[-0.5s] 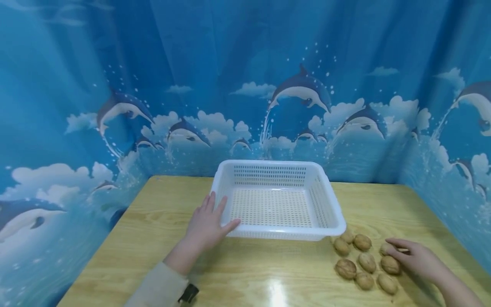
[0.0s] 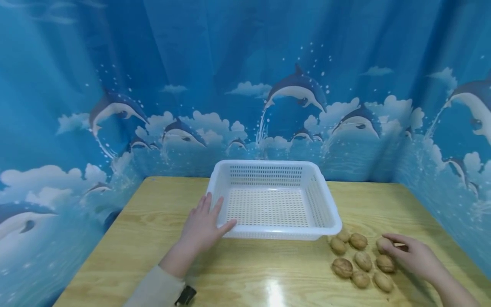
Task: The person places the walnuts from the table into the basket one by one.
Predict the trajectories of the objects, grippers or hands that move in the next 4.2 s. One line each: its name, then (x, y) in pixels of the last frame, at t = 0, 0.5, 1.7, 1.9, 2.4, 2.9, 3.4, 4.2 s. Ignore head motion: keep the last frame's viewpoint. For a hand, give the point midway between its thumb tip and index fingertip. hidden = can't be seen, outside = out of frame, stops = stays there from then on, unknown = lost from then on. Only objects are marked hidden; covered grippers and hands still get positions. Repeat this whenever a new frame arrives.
small pale walnut: (384, 245) (381, 238) (365, 216) (359, 213) (337, 206) (305, 193) (283, 178) (261, 161)
right hand: (382, 238) (380, 235) (368, 214) (361, 211) (338, 202) (305, 190) (282, 176) (259, 160)

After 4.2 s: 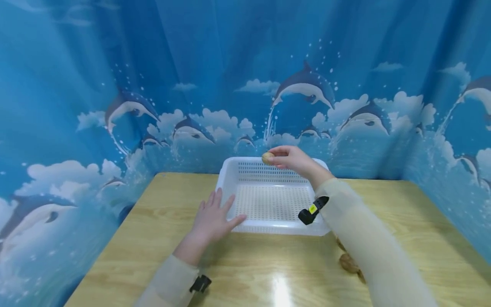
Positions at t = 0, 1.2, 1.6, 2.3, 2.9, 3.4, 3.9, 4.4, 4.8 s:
small pale walnut: (269, 158) (247, 181) stops
right hand: (266, 157) (244, 183) (247, 176) (291, 166) (333, 182) (360, 204) (365, 221) (364, 231) (364, 235)

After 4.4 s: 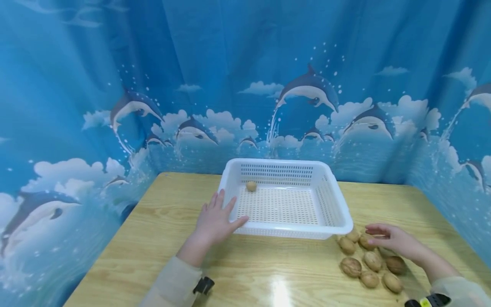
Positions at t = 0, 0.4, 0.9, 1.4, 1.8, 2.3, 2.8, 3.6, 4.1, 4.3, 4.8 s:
golden-brown walnut: (367, 241) (367, 241) (371, 235) (373, 225) (374, 220) (371, 215) (369, 212) (346, 197) (326, 187) (320, 185) (307, 181)
right hand: (367, 234) (367, 238) (370, 234) (373, 223) (376, 217) (372, 212) (370, 209) (347, 194) (326, 185) (320, 183) (307, 178)

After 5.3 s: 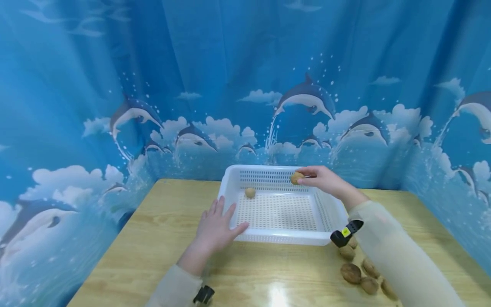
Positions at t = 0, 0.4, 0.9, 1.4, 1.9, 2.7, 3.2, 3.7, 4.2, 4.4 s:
golden-brown walnut: (298, 178) (285, 170) (274, 174) (264, 184) (262, 191) stops
right hand: (296, 175) (283, 168) (272, 173) (262, 183) (261, 190) (262, 188) (279, 176) (300, 171) (333, 187) (351, 197)

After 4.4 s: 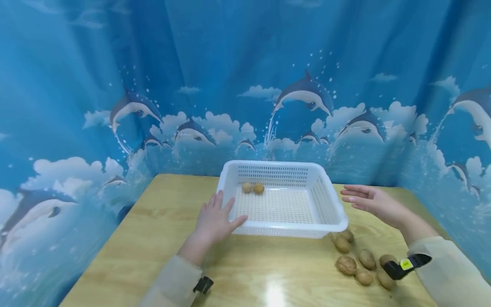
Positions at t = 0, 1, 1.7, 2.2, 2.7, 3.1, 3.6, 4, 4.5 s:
large brown walnut: (388, 263) (388, 263) (388, 263) (388, 263) (388, 263) (389, 262) (389, 262) (391, 253) (379, 232)
right hand: (347, 192) (365, 215) (381, 237) (385, 256) (388, 261) (387, 261) (386, 259) (388, 250) (377, 230)

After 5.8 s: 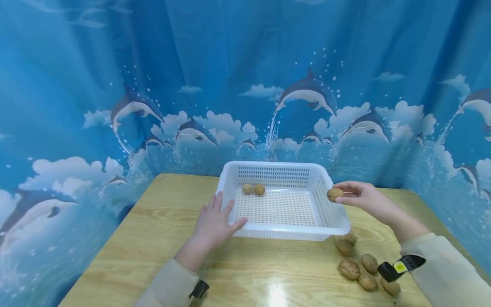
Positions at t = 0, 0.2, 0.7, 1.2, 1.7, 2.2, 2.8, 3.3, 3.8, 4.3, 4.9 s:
large brown walnut: (335, 194) (327, 187) (306, 177) (292, 168) (283, 168) (279, 176) (276, 187) (275, 188) stops
right hand: (334, 192) (326, 185) (304, 175) (289, 168) (281, 166) (275, 176) (272, 188) (274, 187) (278, 178) (306, 175) (352, 202)

